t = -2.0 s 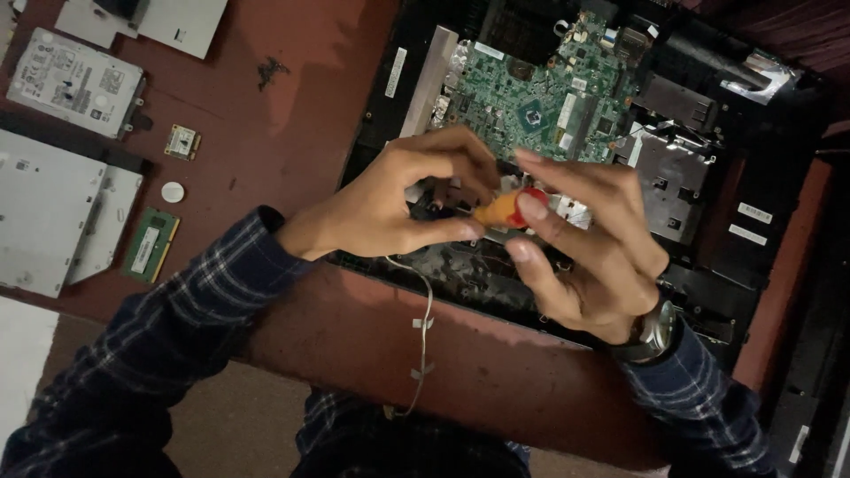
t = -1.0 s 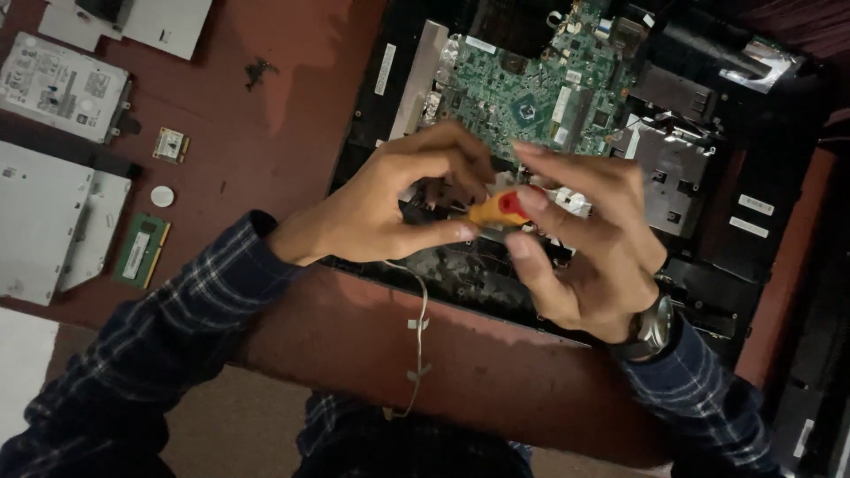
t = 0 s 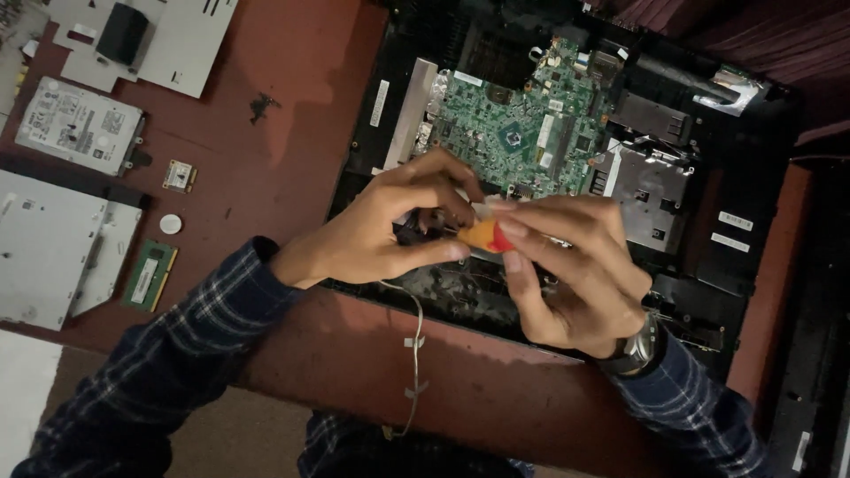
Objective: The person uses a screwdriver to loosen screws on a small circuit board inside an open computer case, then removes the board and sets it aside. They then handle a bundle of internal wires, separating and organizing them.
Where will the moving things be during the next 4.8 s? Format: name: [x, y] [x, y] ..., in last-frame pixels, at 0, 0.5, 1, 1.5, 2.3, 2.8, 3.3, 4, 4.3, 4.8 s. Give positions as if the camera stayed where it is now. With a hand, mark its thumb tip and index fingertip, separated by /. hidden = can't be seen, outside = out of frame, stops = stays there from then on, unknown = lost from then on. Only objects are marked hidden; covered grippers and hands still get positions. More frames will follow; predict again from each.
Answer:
orange screwdriver with red cap: [479, 235] [481, 236] [487, 245] [481, 240] [476, 241] [476, 241] [479, 241] [482, 240] [476, 236] [527, 217]
left hand: [468, 249]/[478, 232] [465, 248]/[484, 233] [466, 251]/[485, 234] [466, 250]/[489, 225] [470, 261]/[476, 231] [471, 261]/[479, 230] [470, 265]/[478, 231] [471, 260]/[479, 226] [450, 242]/[479, 211] [465, 254]/[484, 208]
right hand: [507, 254]/[507, 232] [504, 251]/[508, 241] [492, 264]/[528, 246] [490, 251]/[508, 242] [487, 264]/[504, 244] [488, 261]/[500, 247] [490, 262]/[509, 242] [490, 254]/[498, 240] [483, 253]/[496, 221] [535, 235]/[566, 194]

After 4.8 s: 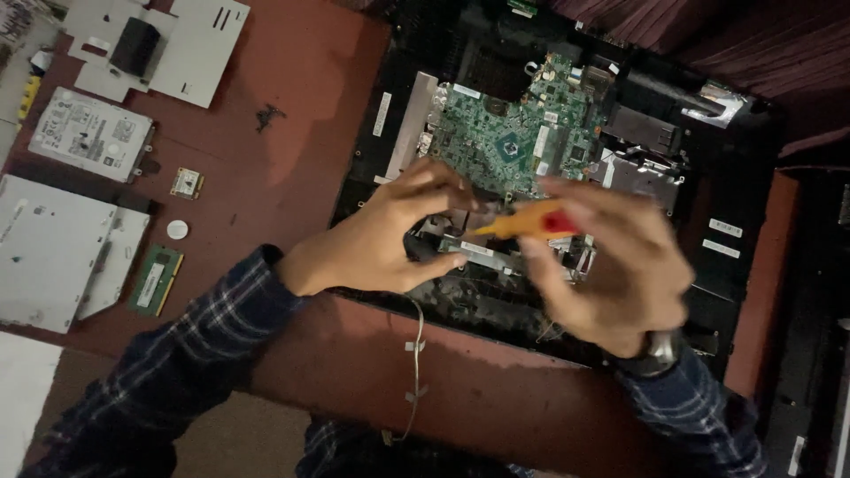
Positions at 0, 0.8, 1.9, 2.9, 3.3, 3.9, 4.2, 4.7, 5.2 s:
orange screwdriver with red cap: [526, 222] [714, 180] [740, 183] [662, 224] [638, 187] [664, 204] stops
long narrow grey-green circuit board: [483, 255] [483, 255] [483, 255] [483, 255] [494, 263] [516, 247] [521, 242] [513, 239] [512, 258]
left hand: [465, 258]/[484, 214] [467, 191]/[488, 177] [476, 171]/[488, 165] [476, 274]/[511, 229] [475, 269]/[517, 231] [499, 265]/[520, 216] [508, 261]/[520, 207] [503, 252]/[522, 217] [506, 259]/[507, 258]
right hand: [533, 239]/[563, 199] [725, 190]/outside [744, 190]/outside [647, 225]/[652, 188] [622, 194]/[641, 169] [616, 277]/[630, 216] [547, 276]/[567, 228] [535, 260]/[547, 253] [523, 267]/[527, 268]

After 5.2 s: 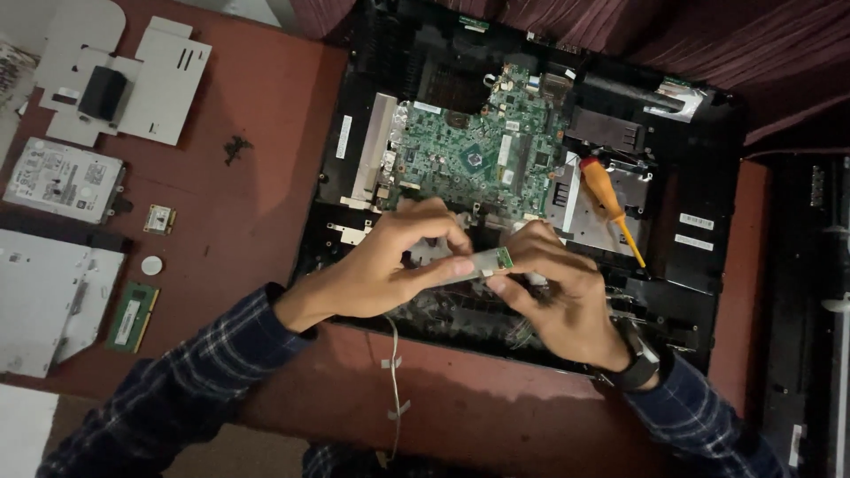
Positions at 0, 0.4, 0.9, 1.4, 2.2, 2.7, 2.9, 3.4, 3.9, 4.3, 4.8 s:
long narrow grey-green circuit board: [475, 266] [476, 264] [475, 258] [476, 256] [480, 255] [482, 257] [480, 259] [483, 248] [481, 260] [485, 250] [504, 249]
left hand: [467, 267]/[468, 266] [473, 265]/[469, 273] [481, 279]/[484, 246] [483, 271]/[479, 250] [486, 273]/[483, 250] [486, 272]/[485, 249] [485, 274]/[482, 251] [481, 268]/[478, 239] [486, 276]/[480, 250] [498, 273]/[484, 247] [462, 274]/[452, 291]
right hand: [485, 274]/[490, 274] [487, 277]/[491, 277] [493, 268]/[500, 268] [495, 266]/[499, 269] [497, 268]/[500, 271] [499, 268]/[499, 270] [495, 271]/[497, 274] [525, 244]/[530, 252] [514, 253]/[526, 250] [464, 299]/[482, 284] [489, 275]/[504, 279]

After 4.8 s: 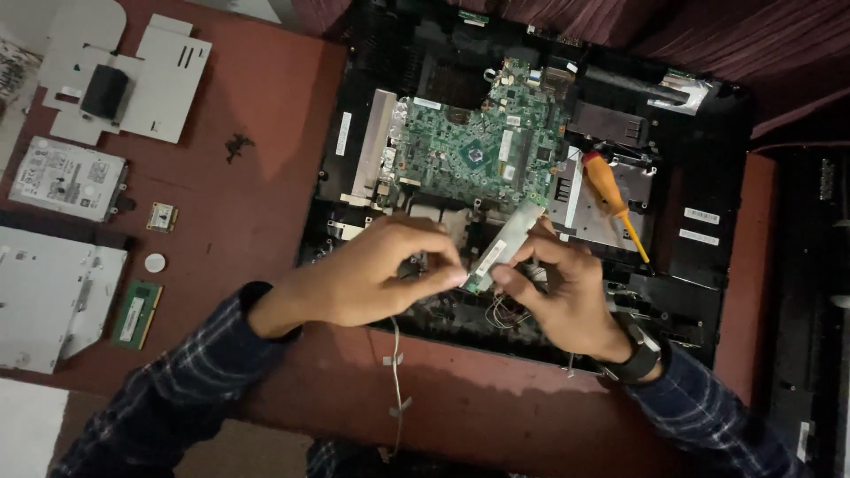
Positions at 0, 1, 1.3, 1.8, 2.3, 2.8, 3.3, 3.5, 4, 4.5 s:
long narrow grey-green circuit board: [503, 247] [512, 223] [512, 223] [527, 219] [436, 310] [148, 327] [152, 309] [151, 309] [161, 318] [161, 318]
left hand: [460, 273]/[451, 290] [479, 267]/[484, 284] [471, 270]/[476, 286] [459, 287]/[458, 250] [435, 346]/[409, 305] [156, 346]/[130, 320] [158, 329]/[144, 330] [161, 331]/[141, 330] [269, 350]/[234, 341] [473, 265]/[476, 262]
right hand: [489, 273]/[504, 277] [497, 281]/[507, 286] [496, 282]/[509, 289] [500, 277]/[512, 281] [418, 367]/[440, 347] [419, 337]/[425, 334] [445, 295]/[452, 295] [440, 297]/[445, 296] [492, 280]/[491, 265] [495, 280]/[493, 259]

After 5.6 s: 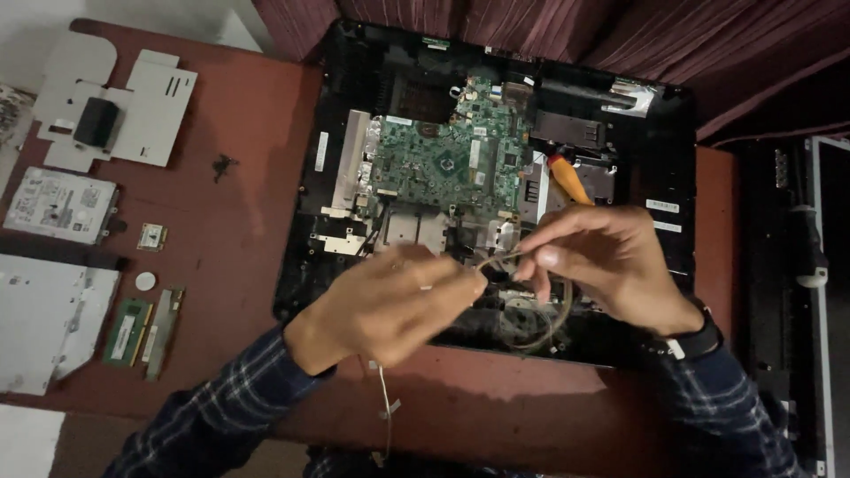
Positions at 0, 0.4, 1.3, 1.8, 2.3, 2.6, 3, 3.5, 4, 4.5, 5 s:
bundle of thin multicoloured wires: [538, 299] [496, 218] [464, 258] [474, 250] [476, 257] [482, 266] [489, 250] [501, 276] [540, 231] [515, 234] [483, 253]
left hand: [464, 290]/[474, 300] [445, 249]/[454, 238] [471, 291]/[469, 278] [473, 273]/[468, 201] [466, 265]/[460, 229] [470, 281]/[478, 268] [454, 277]/[463, 271] [441, 260]/[449, 252] [447, 243]/[453, 229] [474, 272]/[479, 256] [465, 262]/[468, 243]
right hand: [538, 263]/[519, 250] [539, 243]/[527, 211] [479, 293]/[483, 285] [501, 266]/[497, 262] [507, 265]/[494, 253] [517, 255]/[512, 238] [540, 236]/[527, 217] [579, 325]/[569, 335] [612, 286]/[601, 291] [564, 257]/[564, 263] [514, 289]/[486, 232]

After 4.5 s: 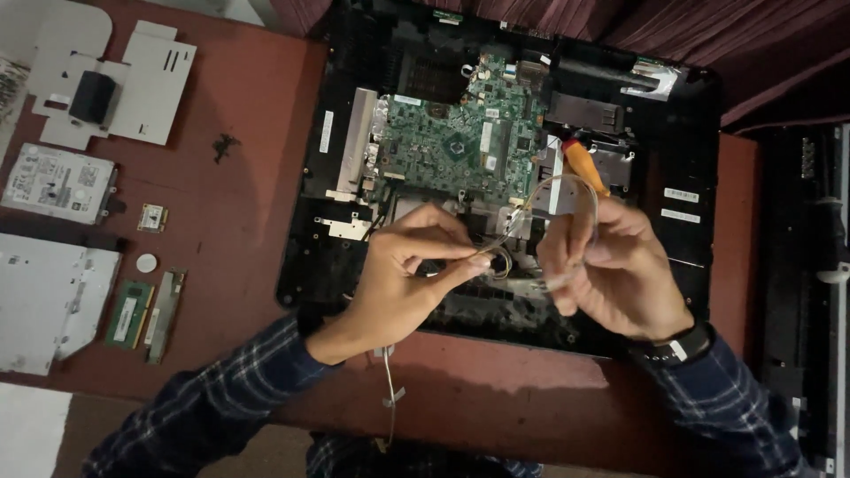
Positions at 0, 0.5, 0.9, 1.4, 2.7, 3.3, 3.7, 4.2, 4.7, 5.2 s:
bundle of thin multicoloured wires: [529, 226] [493, 245] [513, 276] [487, 242] [491, 248] [504, 243] [504, 246] [490, 263] [504, 288] [473, 215]
left hand: [484, 265]/[489, 248] [474, 255]/[479, 234] [469, 261]/[479, 245] [456, 250]/[465, 243] [485, 279]/[489, 258] [476, 262]/[484, 240] [483, 269]/[487, 250] [462, 272]/[465, 271] [487, 289]/[492, 282] [317, 119]/[324, 133]
right hand: [580, 252]/[581, 259] [526, 285]/[498, 224] [566, 289]/[526, 231] [478, 287]/[479, 266] [519, 271]/[518, 264] [510, 272]/[515, 259] [509, 267]/[511, 255] [606, 230]/[595, 255] [513, 270]/[512, 250] [529, 231]/[528, 217]

